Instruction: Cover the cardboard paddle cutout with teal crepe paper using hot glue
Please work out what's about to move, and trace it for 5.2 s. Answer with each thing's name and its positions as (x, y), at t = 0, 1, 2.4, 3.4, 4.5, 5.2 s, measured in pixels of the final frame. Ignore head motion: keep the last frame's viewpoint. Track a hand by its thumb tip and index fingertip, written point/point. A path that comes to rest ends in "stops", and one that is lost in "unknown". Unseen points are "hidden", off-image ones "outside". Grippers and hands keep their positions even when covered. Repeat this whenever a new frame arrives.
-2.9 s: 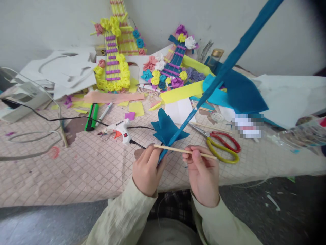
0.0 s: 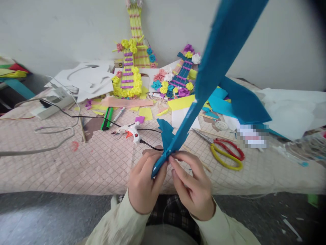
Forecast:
teal paper-covered cardboard paddle: (194, 110) hidden (186, 104) (192, 115) (186, 109) (181, 110)
white hot glue gun: (129, 131) (130, 123) (204, 177) (198, 175) (196, 172) (196, 172)
left hand: (164, 165)/(167, 157) (21, 174)/(14, 187) (150, 159)/(152, 153) (149, 159)/(152, 151) (151, 159)/(152, 153) (152, 159)/(153, 154)
right hand: (177, 175)/(169, 159) (133, 133)/(138, 134) (188, 186)/(183, 189) (185, 185)/(183, 188) (185, 181)/(185, 187) (185, 182)/(186, 194)

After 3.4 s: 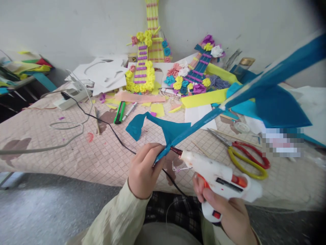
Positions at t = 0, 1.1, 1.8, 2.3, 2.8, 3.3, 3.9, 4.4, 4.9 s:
teal paper-covered cardboard paddle: (216, 112) (208, 106) (202, 106) (200, 107) (199, 106) (200, 106) (201, 105) (193, 104) (56, 66)
white hot glue gun: (220, 180) (219, 176) (218, 176) (217, 176) (217, 176) (217, 178) (219, 177) (225, 182) (174, 137)
left hand: (163, 156)/(167, 149) (165, 157)/(166, 151) (166, 157)/(168, 152) (165, 157)/(168, 153) (166, 157)/(168, 153) (166, 158)/(169, 154) (166, 157)/(168, 153) (158, 152)/(160, 148) (88, 142)/(87, 149)
right hand: (203, 189)/(199, 192) (205, 185)/(203, 191) (203, 186)/(204, 199) (204, 187)/(195, 191) (203, 187)/(201, 197) (201, 188)/(201, 199) (202, 186)/(200, 199) (201, 192)/(199, 197) (173, 136)/(166, 143)

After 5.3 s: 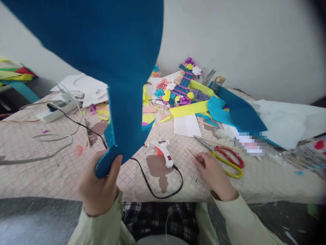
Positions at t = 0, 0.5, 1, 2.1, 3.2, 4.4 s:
teal paper-covered cardboard paddle: (126, 95) (192, 112) (196, 114) (199, 117) (194, 119) (195, 118)
wooden stick: (195, 158) (176, 160) (164, 161) (169, 169) (176, 170) (175, 171)
left hand: (118, 156)/(114, 156) (149, 162)/(150, 155) (150, 164)/(150, 155) (151, 165)/(153, 158) (152, 166)/(153, 158) (150, 169)/(151, 162)
right hand: (195, 160)/(196, 160) (189, 168)/(183, 162) (176, 170)/(169, 165) (178, 175)/(172, 181) (177, 172)/(176, 170) (179, 177)/(174, 179)

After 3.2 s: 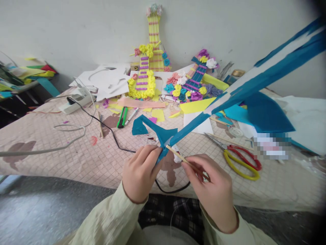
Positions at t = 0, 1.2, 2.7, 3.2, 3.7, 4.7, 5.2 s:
teal paper-covered cardboard paddle: (209, 112) (210, 112) (140, 113) (140, 116) stops
wooden stick: (187, 163) (186, 163) (209, 153) stops
left hand: (161, 158)/(162, 151) (159, 161)/(161, 154) (126, 133)/(123, 126) (139, 139)/(140, 133) (209, 155)/(221, 150) (148, 162)/(146, 171) (106, 194)/(106, 197)
right hand: (187, 166)/(186, 164) (189, 172)/(183, 173) (224, 167)/(225, 172) (241, 155)/(237, 169) (217, 145)/(199, 164) (208, 145)/(207, 158) (205, 152)/(199, 158)

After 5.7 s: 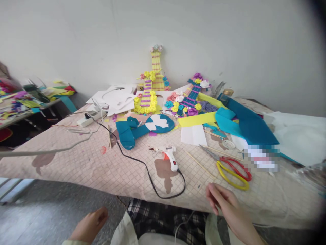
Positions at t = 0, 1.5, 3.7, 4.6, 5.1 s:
teal paper-covered cardboard paddle: (143, 129) (143, 129) (161, 109) (159, 107) (157, 107)
left hand: (106, 216)/(106, 222) (158, 178)/(159, 175) (172, 136)/(172, 131) (173, 138)/(174, 133) (174, 138)/(173, 133)
right hand: (208, 185)/(207, 199) (155, 182)/(160, 191) (179, 131)/(179, 132) (181, 134)/(180, 134) (180, 136)/(178, 134)

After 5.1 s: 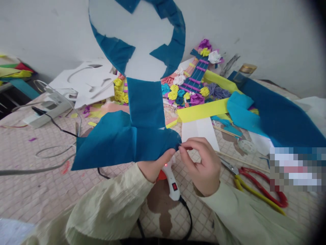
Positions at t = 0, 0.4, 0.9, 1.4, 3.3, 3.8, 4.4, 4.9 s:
teal paper-covered cardboard paddle: (146, 94) (145, 92) (142, 93) (141, 94) (140, 87) (142, 87) (179, 87) (190, 88)
left hand: (173, 151)/(171, 140) (173, 153)/(173, 145) (172, 151)/(171, 146) (171, 149)/(170, 145) (151, 138)/(151, 122) (155, 140)/(150, 119) (178, 171)/(171, 141) (191, 186)/(185, 160)
right hand: (185, 149)/(182, 147) (184, 153)/(180, 150) (182, 155)/(178, 155) (180, 159)/(177, 161) unknown

